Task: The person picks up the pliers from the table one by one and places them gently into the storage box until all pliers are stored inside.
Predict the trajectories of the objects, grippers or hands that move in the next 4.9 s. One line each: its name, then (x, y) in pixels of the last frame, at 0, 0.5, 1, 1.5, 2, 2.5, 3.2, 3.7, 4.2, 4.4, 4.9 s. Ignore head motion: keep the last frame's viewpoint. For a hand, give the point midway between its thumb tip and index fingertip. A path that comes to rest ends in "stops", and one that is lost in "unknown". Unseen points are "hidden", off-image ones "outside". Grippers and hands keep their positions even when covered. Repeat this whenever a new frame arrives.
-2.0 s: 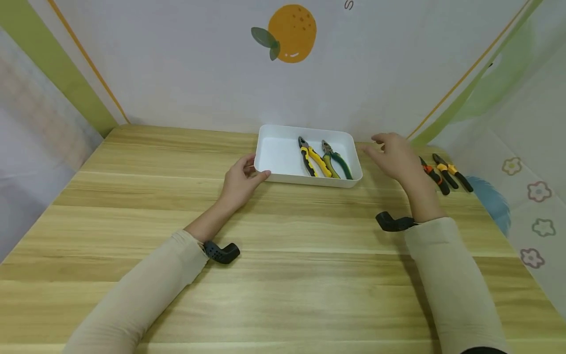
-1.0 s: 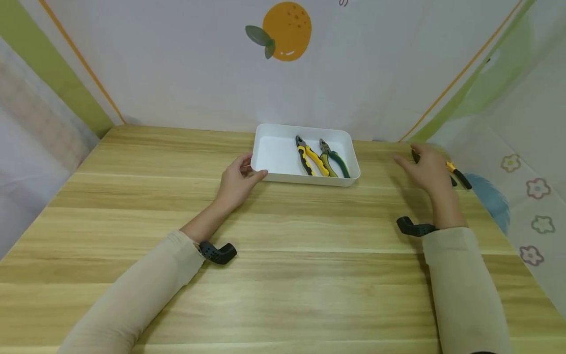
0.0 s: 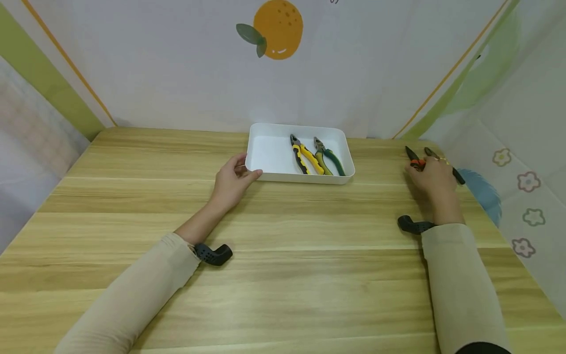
red-orange and black needle-nose pliers: (418, 163) (419, 164) (418, 166) (417, 166) (416, 166) (417, 165) (419, 154) (414, 146) (394, 136) (389, 132) (369, 126)
right hand: (411, 162) (415, 169) (417, 172) (417, 164) (418, 166) (419, 170) (418, 153) (412, 143) (396, 135) (391, 129) (374, 124)

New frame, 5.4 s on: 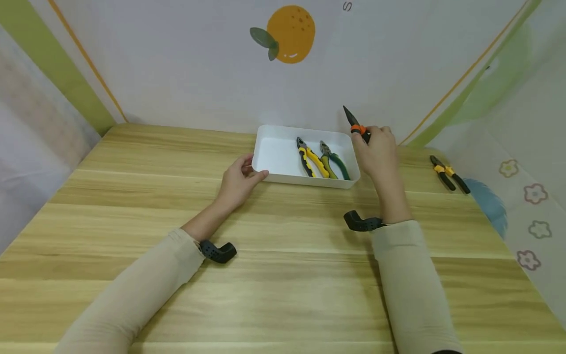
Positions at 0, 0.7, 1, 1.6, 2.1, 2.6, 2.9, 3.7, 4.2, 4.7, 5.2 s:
red-orange and black needle-nose pliers: (361, 131) (349, 142) (341, 147) (334, 149) (331, 152) (330, 154) (330, 155) (329, 154) (333, 159) stops
right hand: (358, 131) (346, 143) (338, 149) (331, 152) (329, 156) (328, 158) (328, 158) (329, 157) (336, 146) (367, 139) (409, 151)

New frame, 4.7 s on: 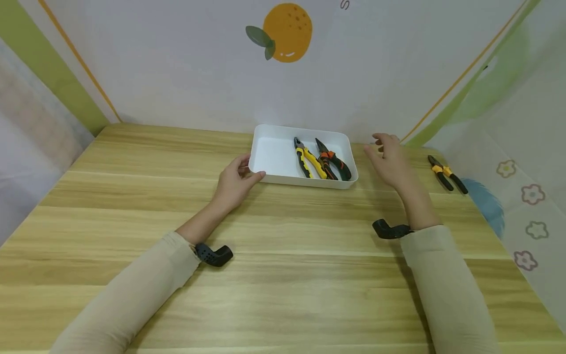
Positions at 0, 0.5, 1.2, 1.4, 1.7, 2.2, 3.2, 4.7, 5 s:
black pliers with yellow-orange collars: (445, 174) (445, 174) (445, 170) (446, 171) (442, 171) (440, 171) (432, 179) (427, 177) (427, 175)
right hand: (365, 139) (407, 151) (440, 160) (442, 163) (443, 170) (443, 175) (433, 181) (425, 174) (424, 171)

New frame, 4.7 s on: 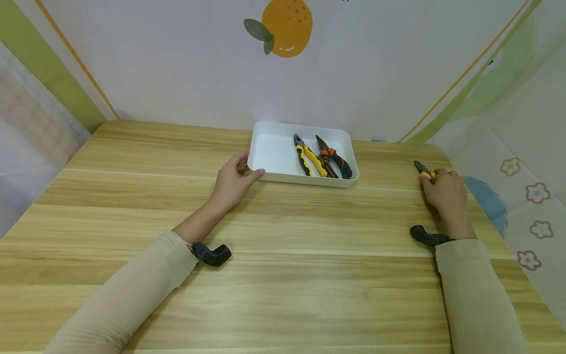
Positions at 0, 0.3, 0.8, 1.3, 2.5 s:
black pliers with yellow-orange collars: (430, 176) (430, 174) (429, 166) (427, 154) (364, 121)
right hand: (427, 172) (427, 169) (424, 161) (419, 148) (355, 115)

